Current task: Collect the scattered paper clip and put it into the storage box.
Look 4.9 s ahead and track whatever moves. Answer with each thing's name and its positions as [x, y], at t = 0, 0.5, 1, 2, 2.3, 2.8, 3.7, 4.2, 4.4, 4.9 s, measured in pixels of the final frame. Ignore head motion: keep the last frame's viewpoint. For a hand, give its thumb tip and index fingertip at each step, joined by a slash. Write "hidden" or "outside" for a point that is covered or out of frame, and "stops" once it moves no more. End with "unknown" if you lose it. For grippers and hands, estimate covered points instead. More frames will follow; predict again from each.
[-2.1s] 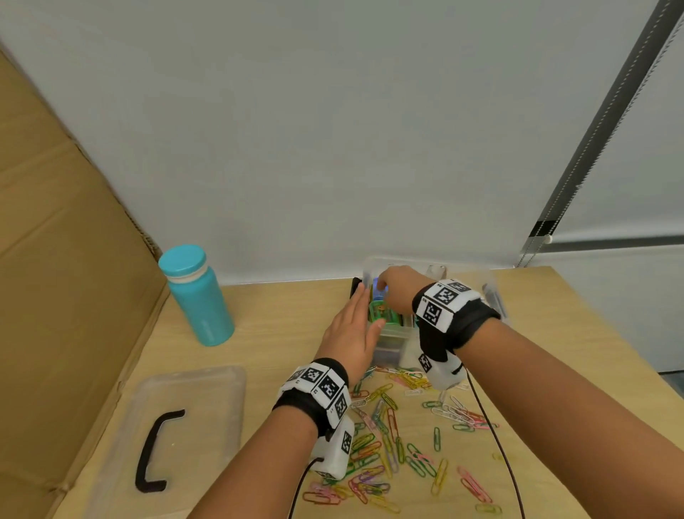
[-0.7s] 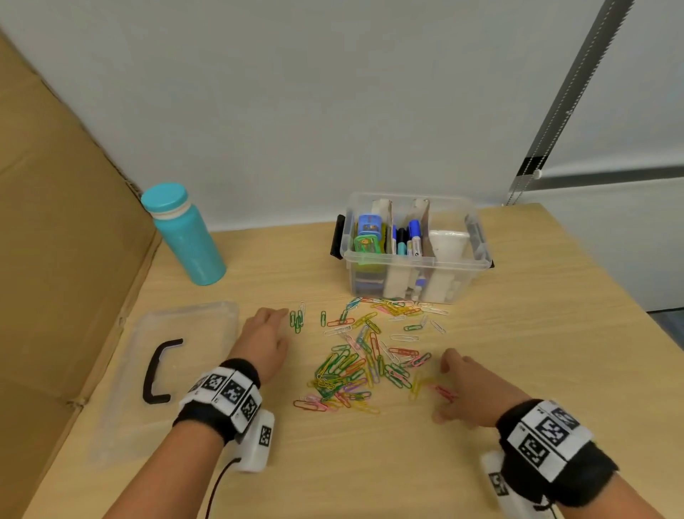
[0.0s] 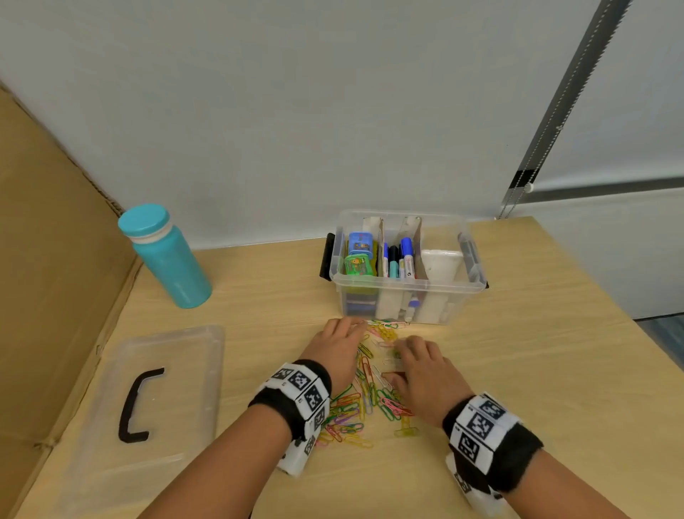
pile of colorful paper clips: [369, 391] [375, 388] [375, 389] [358, 387] [366, 391] [376, 403] stops
bunch of green and red paper clips: hidden hidden hidden hidden [404, 375] [469, 253] hidden hidden hidden hidden
bunch of green and yellow paper clips: hidden hidden hidden hidden [339, 383] [344, 358] [455, 237] hidden hidden hidden
left hand: [347, 352]/[366, 315] [351, 369]/[374, 341] [352, 357]/[380, 323] [342, 388]/[346, 369] [346, 382]/[349, 368] [351, 362]/[355, 350] [454, 244]/[455, 230] [455, 268]/[451, 255] [445, 264]/[446, 252] [335, 433]/[314, 366]
right hand: [387, 368]/[397, 336] [387, 353]/[393, 328] [391, 349]/[383, 321] [392, 383]/[381, 368] [402, 373]/[390, 370] [466, 244]/[455, 235] [479, 306]/[470, 279] [476, 320]/[467, 284] [480, 308]/[470, 279] [402, 403]/[401, 359]

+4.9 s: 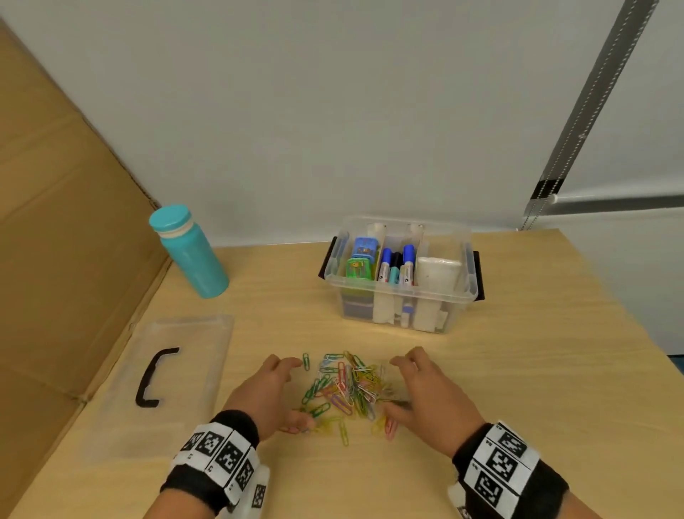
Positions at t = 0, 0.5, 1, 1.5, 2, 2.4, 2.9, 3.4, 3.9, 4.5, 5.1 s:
pile of colorful paper clips: [345, 390] [344, 379] [353, 379] [362, 394] [362, 394] [362, 394] [362, 394] [362, 394] [347, 385] [360, 385] [365, 395]
bunch of pink paper clips: hidden hidden [363, 381] [384, 350] [434, 269] hidden hidden hidden hidden hidden hidden
bunch of green and white paper clips: hidden hidden hidden [332, 365] [330, 351] [357, 344] hidden hidden hidden hidden hidden
left hand: [315, 423]/[306, 360] [332, 408]/[333, 368] [331, 380]/[332, 373] [339, 364]/[338, 356] [337, 351]/[338, 346] [362, 349]/[364, 340] [446, 272]/[441, 275] [387, 308]/[399, 298] [353, 432]/[333, 346] [343, 376]/[346, 370] [335, 358]/[337, 359]
right hand: [379, 403]/[387, 361] [349, 396]/[354, 368] [369, 380]/[364, 378] [396, 360]/[387, 357] [447, 266]/[442, 269] [467, 281]/[458, 276] [470, 324]/[465, 289] [463, 329]/[458, 294] [360, 410]/[345, 352] [373, 372]/[361, 362] [423, 313]/[419, 308]

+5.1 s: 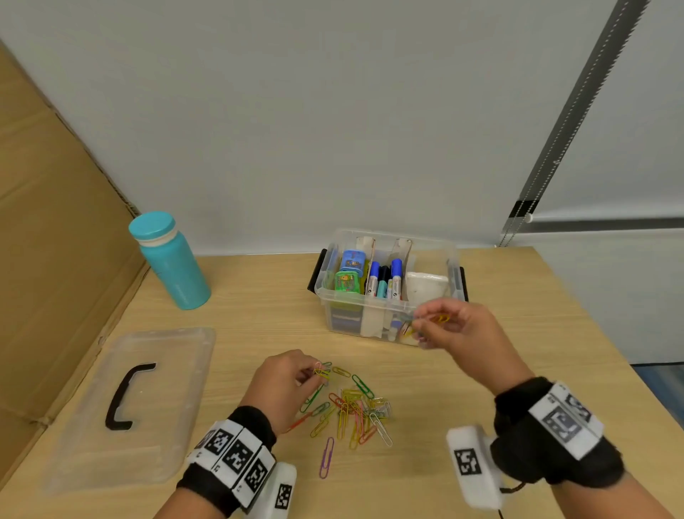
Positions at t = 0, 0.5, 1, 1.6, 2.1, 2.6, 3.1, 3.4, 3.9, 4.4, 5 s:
bunch of yellow paper clips: [323, 370] [320, 373] [370, 340] hidden hidden hidden hidden hidden hidden hidden hidden
bunch of green paper clips: hidden hidden hidden hidden hidden hidden [359, 411] [378, 394] [436, 293] [417, 292] hidden
blue paper clip: hidden hidden hidden hidden hidden hidden [332, 405] [329, 397] [321, 377] [317, 381] [386, 312]
red paper clip: hidden hidden hidden hidden hidden hidden hidden [349, 402] [346, 376] [344, 379] [405, 444]
left hand: [325, 374]/[327, 375] [325, 379]/[330, 376] [374, 345]/[380, 339] [432, 292]/[432, 275] [325, 367]/[324, 350] [341, 482]/[329, 376] [332, 402]/[334, 389] [334, 392]/[331, 389] [328, 377]/[330, 371] [326, 382]/[328, 377] [395, 316]/[396, 310]
right hand: [415, 329]/[412, 324] [421, 285]/[414, 291] [456, 319]/[447, 302] [460, 328]/[454, 292] [413, 393]/[434, 358] [367, 460]/[362, 368] [373, 403]/[359, 395] [383, 401]/[371, 400] [432, 305]/[425, 295] [424, 293]/[413, 286] [455, 333]/[450, 297]

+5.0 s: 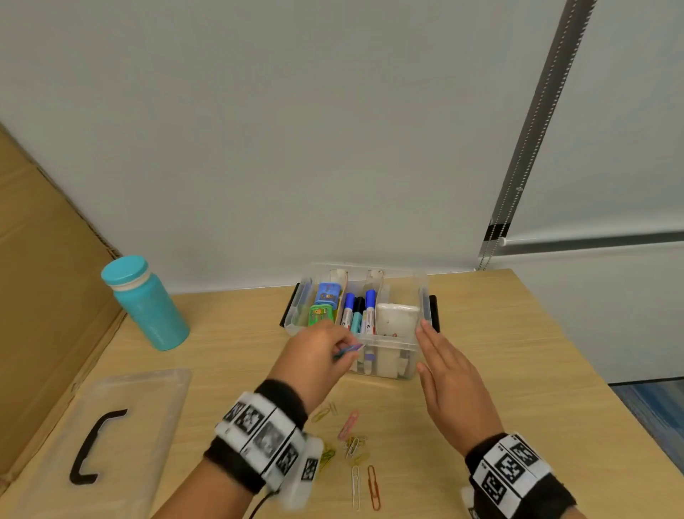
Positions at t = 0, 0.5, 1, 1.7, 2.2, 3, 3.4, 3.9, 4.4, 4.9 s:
small bunch of yellow and green paper clips: hidden hidden hidden [288, 444] [292, 448] [279, 432] [275, 429] [270, 426] [265, 423] [264, 424]
left hand: [357, 352]/[359, 346] [407, 328]/[401, 325] [353, 328]/[368, 316] [290, 449]/[294, 438] [287, 450]/[292, 442] [281, 419]/[295, 413] [281, 422]/[278, 434] [313, 457]/[302, 458] [265, 416]/[277, 412] [257, 427]/[243, 442]
right hand: [420, 366]/[417, 328] [422, 367]/[416, 329] [415, 383]/[411, 346] [379, 472]/[380, 478] [370, 431]/[369, 434] [356, 416]/[354, 424] [380, 413]/[368, 422] [360, 451]/[356, 431] [360, 415]/[361, 438] [361, 419]/[350, 432]

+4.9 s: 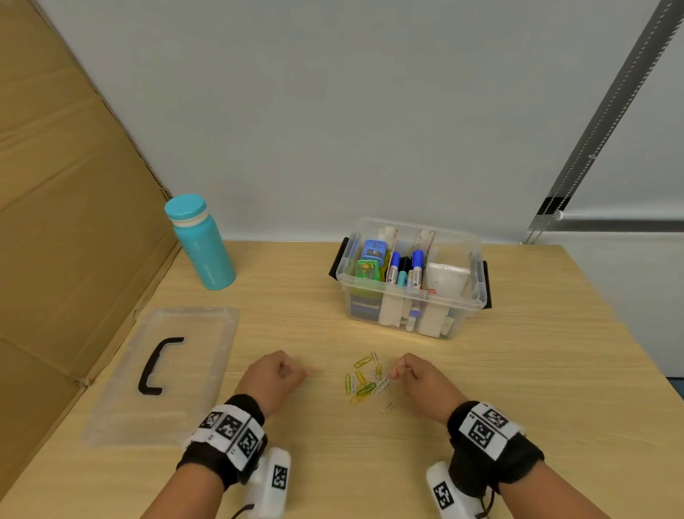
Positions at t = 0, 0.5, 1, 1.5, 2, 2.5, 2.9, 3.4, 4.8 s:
pile of colorful paper clips: [366, 383] [366, 383] [366, 383] [364, 375] [367, 367] hidden hidden hidden hidden
small bunch of yellow and green paper clips: [314, 361] [313, 362] [312, 363] [317, 360] [323, 358] [329, 356] hidden hidden hidden
small bunch of white and red paper clips: [409, 380] [414, 385] [419, 391] [418, 388] [417, 386] [416, 383] hidden hidden hidden
left hand: [306, 364]/[293, 375] [299, 383]/[300, 386] [314, 348]/[324, 351] [370, 386]/[345, 373] [359, 378]/[352, 368] [331, 347]/[335, 352] [330, 356]/[342, 369] [341, 367]/[333, 369] [355, 379]/[349, 375]
right hand: [404, 369]/[394, 379] [379, 385]/[382, 377] [408, 360]/[400, 374] [380, 377]/[388, 367] [380, 377]/[379, 369] [409, 354]/[404, 374] [396, 377]/[377, 384] [385, 401]/[386, 406] [373, 379]/[379, 377]

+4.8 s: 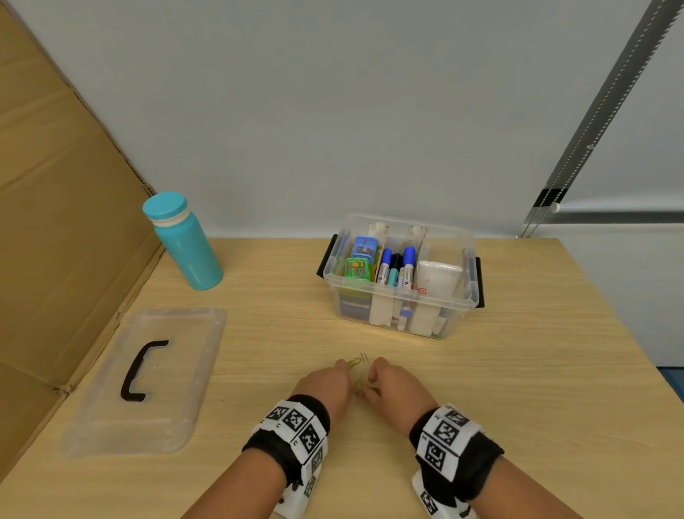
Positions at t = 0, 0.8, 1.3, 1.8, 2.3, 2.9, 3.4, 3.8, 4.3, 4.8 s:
small bunch of yellow and green paper clips: hidden hidden hidden [308, 353] [330, 346] [357, 338] [371, 334] [360, 338] hidden hidden
small bunch of white and red paper clips: hidden [401, 369] hidden hidden hidden [424, 277] hidden hidden hidden hidden
left hand: [344, 381]/[339, 376] [340, 353]/[348, 351] [335, 367]/[329, 349] [301, 352]/[303, 358] [325, 346]/[323, 353] [354, 338]/[353, 343] [365, 335]/[366, 341] [355, 339]/[358, 345] [425, 288]/[428, 273] [437, 288]/[432, 284]
right hand: [362, 382]/[369, 380] [388, 345]/[389, 363] [371, 353]/[373, 345] [358, 365]/[367, 361] [419, 320]/[414, 334] [455, 269]/[431, 266] [423, 274]/[430, 277] [450, 259]/[438, 267] [468, 288]/[473, 261] [475, 289]/[470, 265]

